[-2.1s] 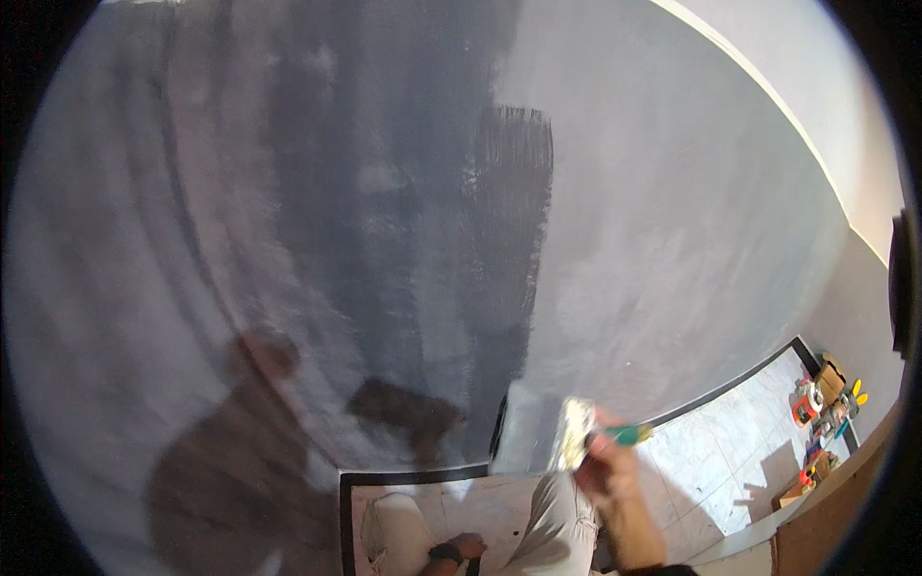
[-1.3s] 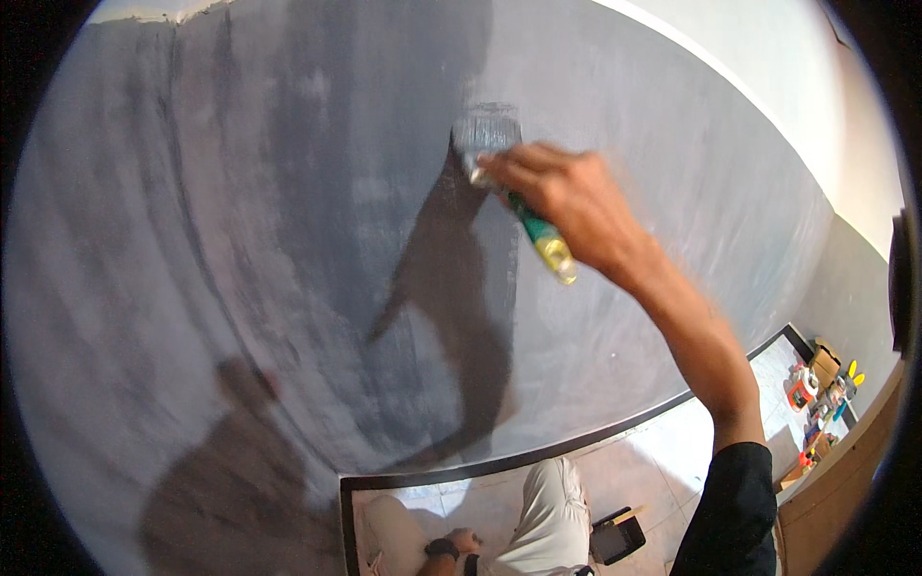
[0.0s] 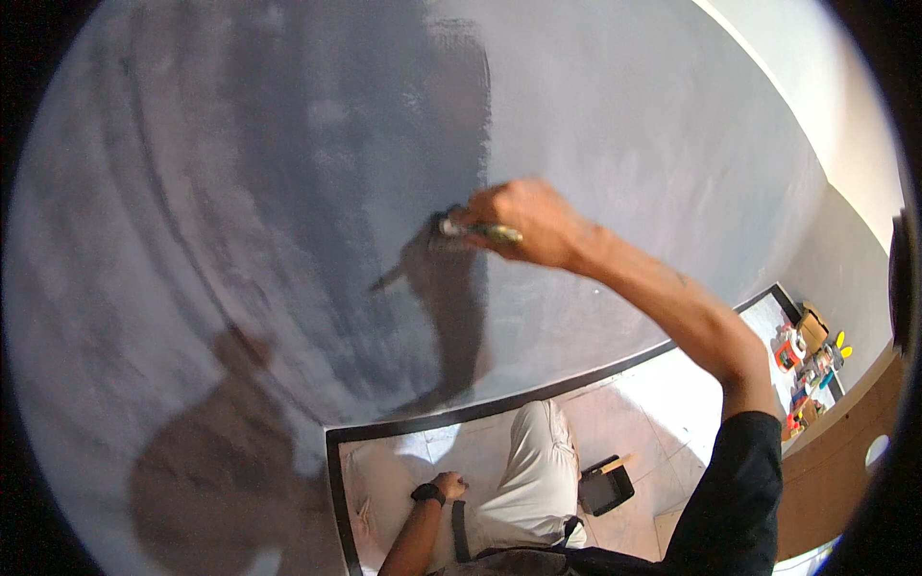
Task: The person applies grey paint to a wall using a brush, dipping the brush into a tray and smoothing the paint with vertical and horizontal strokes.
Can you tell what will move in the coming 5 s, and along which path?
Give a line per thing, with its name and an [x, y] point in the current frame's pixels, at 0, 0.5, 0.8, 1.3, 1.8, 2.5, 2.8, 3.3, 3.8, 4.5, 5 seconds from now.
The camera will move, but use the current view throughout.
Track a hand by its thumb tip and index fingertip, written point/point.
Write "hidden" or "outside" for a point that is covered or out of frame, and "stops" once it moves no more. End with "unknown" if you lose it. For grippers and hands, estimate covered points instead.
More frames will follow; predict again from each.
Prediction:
wide paintbrush with green and yellow handle: [467, 229] [484, 243] [477, 291] [496, 224] [544, 197] [508, 269] [680, 12] [476, 264] [478, 73] [495, 12] [457, 298]
right hand: [480, 243]/[461, 225] [489, 244]/[470, 218] [487, 294]/[472, 279] [496, 223]/[488, 192] [515, 184]/[523, 192] [488, 265]/[502, 278] outside [460, 272]/[482, 278] [439, 67]/[453, 62] [439, 12]/[464, 29] [447, 299]/[462, 293]

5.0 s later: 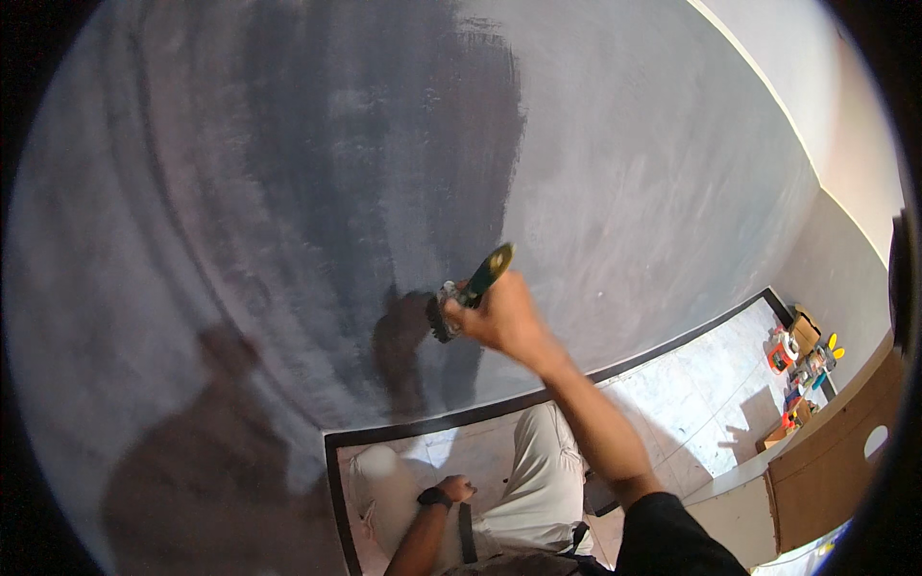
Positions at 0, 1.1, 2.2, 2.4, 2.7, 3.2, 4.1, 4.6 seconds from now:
wide paintbrush with green and yellow handle: [464, 298] [501, 162] [493, 153] [474, 306] [484, 254] [488, 263] [625, 481] [603, 495]
left hand: [476, 491]/[467, 488] [476, 491]/[467, 489] [477, 494]/[468, 490] [470, 495]/[460, 490] [475, 495]/[465, 490] [469, 495]/[458, 490] [448, 508]/[442, 503] [452, 511]/[446, 503]
right hand: [453, 300]/[469, 293] [476, 170]/[495, 183] [472, 150]/[486, 124] [469, 314]/[467, 285] [493, 263]/[488, 249] [497, 264]/[478, 229] [618, 477]/[622, 477] [597, 494]/[602, 492]

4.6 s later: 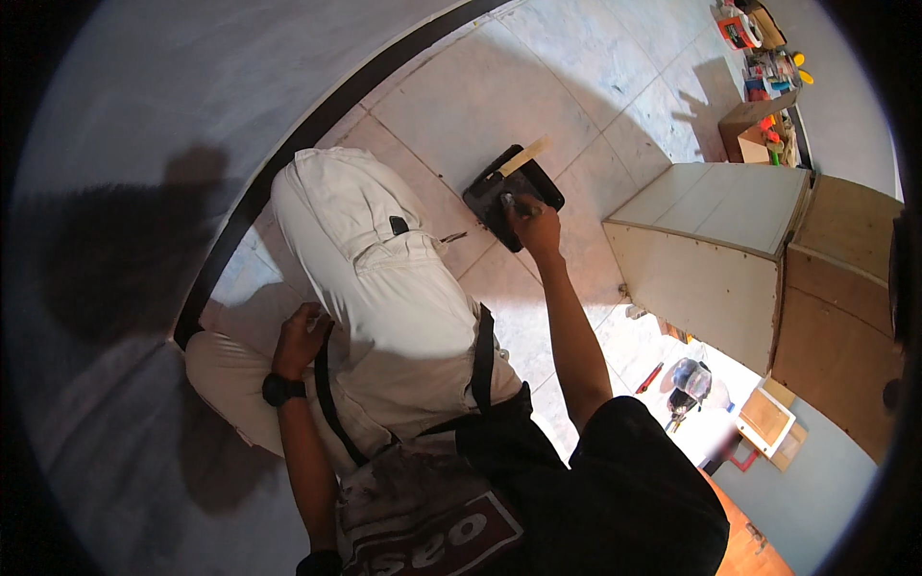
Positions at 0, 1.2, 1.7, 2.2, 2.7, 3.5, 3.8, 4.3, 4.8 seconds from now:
wide paintbrush with green and yellow handle: [516, 206] [566, 247] [567, 252] [578, 257] [548, 266] [566, 279] [584, 225] hidden hidden
left hand: [327, 320]/[320, 309] [464, 190]/[457, 188] [459, 191]/[455, 195] [461, 189]/[458, 195] [461, 190]/[460, 195] [466, 192]/[464, 195] [464, 170]/[450, 155] [240, 243]/[218, 224] [331, 245]/[318, 229]
right hand: [507, 207]/[514, 200] [560, 232]/[556, 232] [562, 239]/[560, 241] [577, 243]/[574, 245] [549, 278]/[535, 255] [564, 291]/[556, 273] [594, 232]/[589, 215] unknown

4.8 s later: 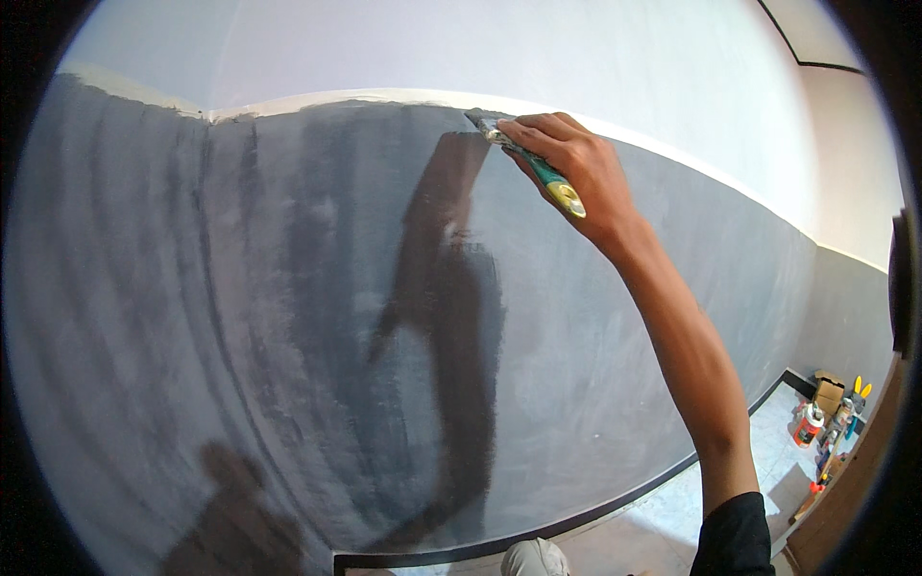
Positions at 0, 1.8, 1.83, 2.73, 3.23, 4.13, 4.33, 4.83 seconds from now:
wide paintbrush with green and yellow handle: [523, 154] [488, 127] [492, 123] [511, 160] [507, 219] [510, 119] [499, 209] [504, 176]
right hand: [536, 159]/[506, 124] [489, 137]/[483, 118] [486, 140]/[477, 120] [483, 174]/[497, 166] [477, 230]/[501, 242] [475, 118]/[488, 120] [495, 217]/[498, 200] [493, 183]/[511, 176]

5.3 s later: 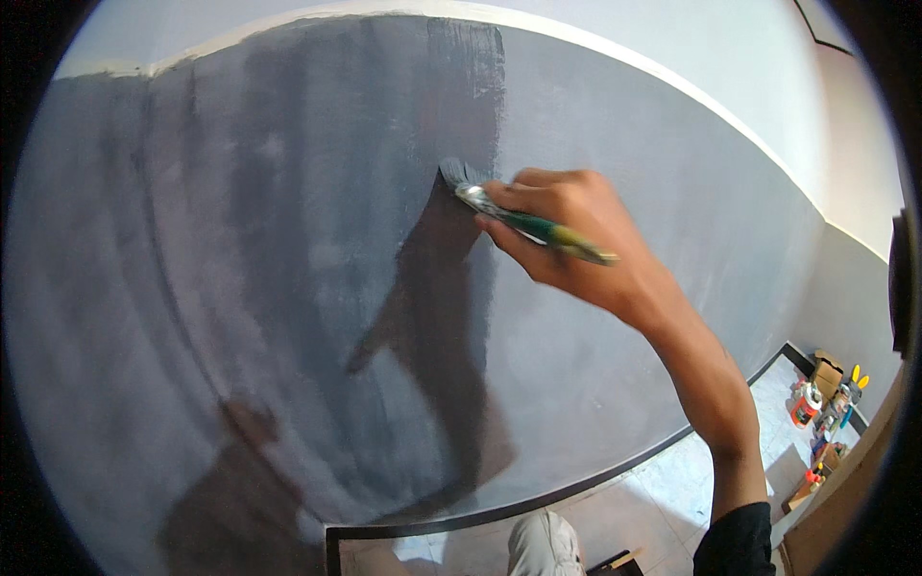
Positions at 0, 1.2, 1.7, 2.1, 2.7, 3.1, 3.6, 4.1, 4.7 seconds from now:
wide paintbrush with green and yellow handle: [509, 213] [493, 123] [499, 180] [514, 195] [497, 140] [539, 172] [522, 125] [524, 205] [525, 210]
right hand: [505, 212]/[492, 187] [495, 106]/[494, 140] [496, 160]/[500, 186] [508, 163]/[501, 197] [503, 123]/[501, 152] [522, 146]/[521, 179] [498, 117]/[524, 118] [500, 195]/[526, 192] [500, 196]/[531, 200]

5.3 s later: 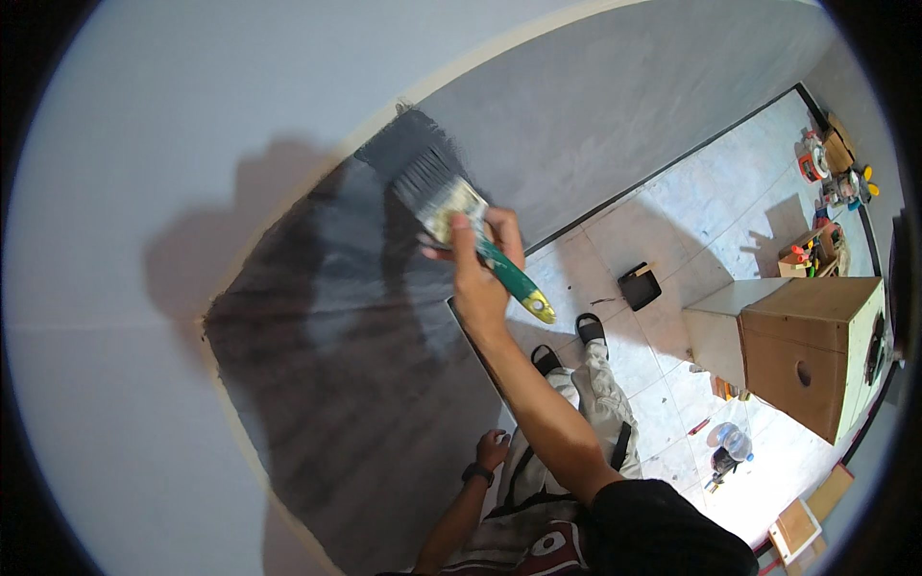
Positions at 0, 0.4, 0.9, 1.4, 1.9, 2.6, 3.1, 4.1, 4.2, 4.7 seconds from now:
wide paintbrush with green and yellow handle: [470, 233] [472, 224] [461, 223] [456, 250] [571, 327] [666, 361] [665, 361] [656, 335] [664, 322] [657, 298]
left hand: [509, 435]/[503, 432] [508, 438]/[503, 435] [506, 438]/[500, 434] [493, 448]/[486, 445] [507, 435]/[501, 432] [608, 372]/[609, 375] [656, 356]/[655, 355] [606, 289]/[601, 284] [612, 274]/[608, 269] [623, 263]/[620, 266]
right hand: [464, 208]/[468, 215] [466, 204]/[464, 212] [461, 209]/[459, 216] [456, 237]/[449, 242] [564, 319]/[560, 334] [673, 362]/[655, 364] [672, 365]/[658, 369] [649, 338]/[649, 341] [650, 322]/[649, 324] [645, 303]/[644, 304]

